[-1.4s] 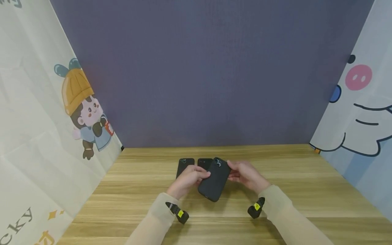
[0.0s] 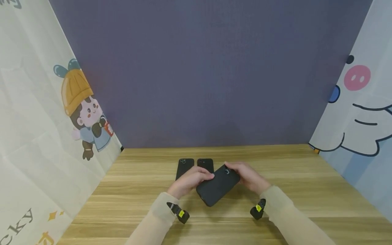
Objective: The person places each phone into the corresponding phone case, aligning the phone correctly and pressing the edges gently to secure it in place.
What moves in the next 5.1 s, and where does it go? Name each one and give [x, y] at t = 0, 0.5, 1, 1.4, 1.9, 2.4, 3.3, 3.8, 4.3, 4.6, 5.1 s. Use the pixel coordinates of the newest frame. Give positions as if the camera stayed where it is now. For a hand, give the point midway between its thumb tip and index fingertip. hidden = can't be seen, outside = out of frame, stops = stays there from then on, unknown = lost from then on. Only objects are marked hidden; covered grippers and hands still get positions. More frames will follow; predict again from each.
phone in black case: [218, 185] [222, 177] [216, 173] [216, 172] [215, 174] [218, 171] [219, 168] [217, 173] [214, 168] stops
left hand: [216, 180] [209, 179] [203, 167] [203, 165] [203, 163] [206, 169] [204, 172] [202, 167] [200, 163] [197, 160] [196, 165]
right hand: [226, 169] [232, 164] [230, 165] [231, 166] [231, 170] [235, 166] [236, 166] [234, 167] [231, 168] [229, 177] [233, 174]

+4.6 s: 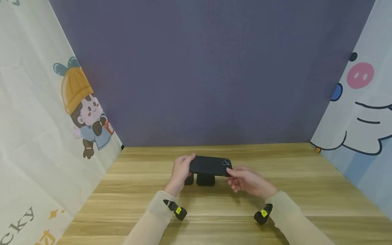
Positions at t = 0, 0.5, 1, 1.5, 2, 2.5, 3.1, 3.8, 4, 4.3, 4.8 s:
phone in black case: [211, 166] [212, 167] [212, 175] [213, 170] [216, 167] [217, 172] [220, 168] [225, 169] [226, 170] stops
left hand: [197, 158] [197, 164] [204, 170] [204, 169] [208, 171] [209, 171] [214, 170] [221, 175] [222, 174] [223, 175] [224, 177]
right hand: [230, 176] [234, 173] [236, 174] [235, 166] [229, 170] [230, 173] [229, 171] [232, 171] [233, 172] [235, 175] [235, 174]

